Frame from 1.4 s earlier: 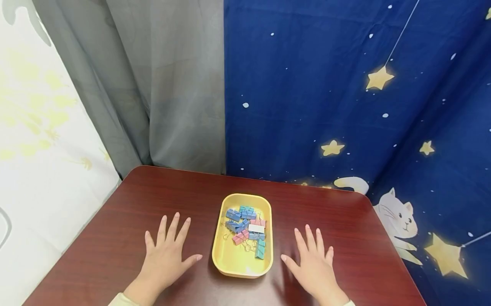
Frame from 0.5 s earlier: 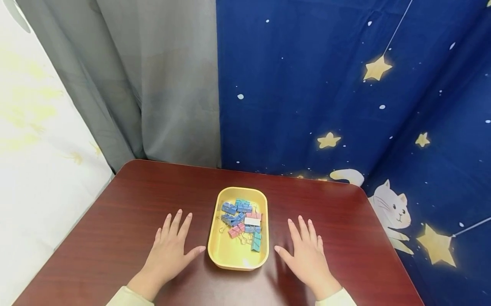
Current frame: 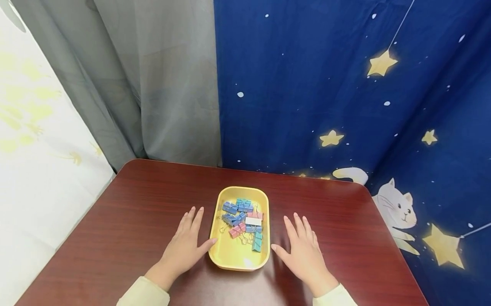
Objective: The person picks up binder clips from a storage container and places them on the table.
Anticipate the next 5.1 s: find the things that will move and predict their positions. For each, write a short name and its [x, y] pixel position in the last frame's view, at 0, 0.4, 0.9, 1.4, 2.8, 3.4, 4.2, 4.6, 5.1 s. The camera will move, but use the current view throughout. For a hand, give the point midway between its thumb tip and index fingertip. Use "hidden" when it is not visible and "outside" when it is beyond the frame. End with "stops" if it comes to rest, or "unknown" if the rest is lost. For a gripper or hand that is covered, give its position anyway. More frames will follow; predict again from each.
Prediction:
right hand: [275, 232] [271, 232] [263, 230] [253, 231] [246, 241] [247, 243] [244, 241] [244, 240] [247, 245]

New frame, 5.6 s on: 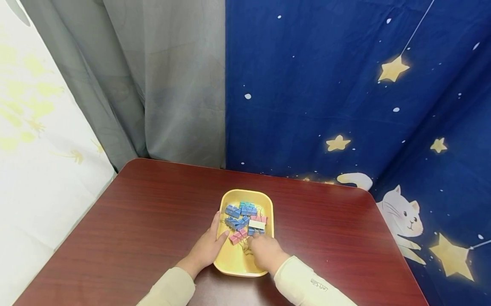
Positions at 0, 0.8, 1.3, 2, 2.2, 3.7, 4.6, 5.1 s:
teal binder clip: hidden hidden [259, 248] [269, 231] [273, 229] [283, 231] hidden hidden
right hand: [252, 252] [252, 251] [252, 246] [260, 231] [264, 228] [277, 228] [274, 233] [272, 232]

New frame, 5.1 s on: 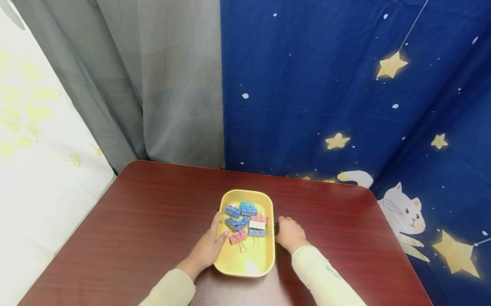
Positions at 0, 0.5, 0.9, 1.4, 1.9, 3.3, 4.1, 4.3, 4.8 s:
right hand: [272, 233] [271, 232] [272, 233] [271, 230] [273, 226] [274, 218] [262, 225] [258, 227] [249, 232]

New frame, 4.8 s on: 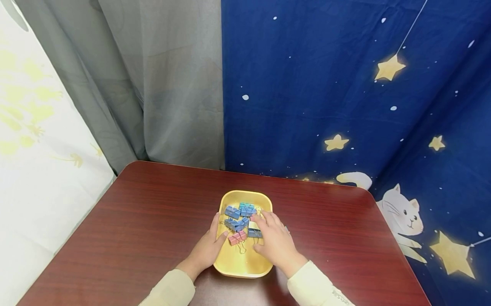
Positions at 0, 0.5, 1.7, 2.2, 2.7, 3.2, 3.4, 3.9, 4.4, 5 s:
right hand: [249, 232] [240, 237] [232, 245] [231, 245] [231, 247] [230, 242] stops

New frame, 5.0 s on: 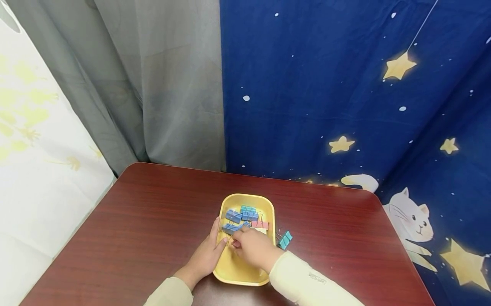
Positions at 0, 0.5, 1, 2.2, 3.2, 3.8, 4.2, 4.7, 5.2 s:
pink binder clip: [236, 244] [243, 234] [256, 227] [288, 223] [298, 231] [299, 238] [298, 240] stops
right hand: [230, 248] [236, 237] [249, 231] [281, 226] [293, 235] [294, 241] [294, 243] stops

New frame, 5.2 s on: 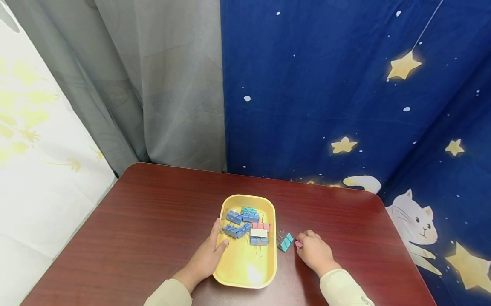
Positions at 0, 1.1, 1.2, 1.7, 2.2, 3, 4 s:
right hand: [296, 248] [291, 235] [290, 234] [282, 226] [270, 224] [254, 227] [250, 235]

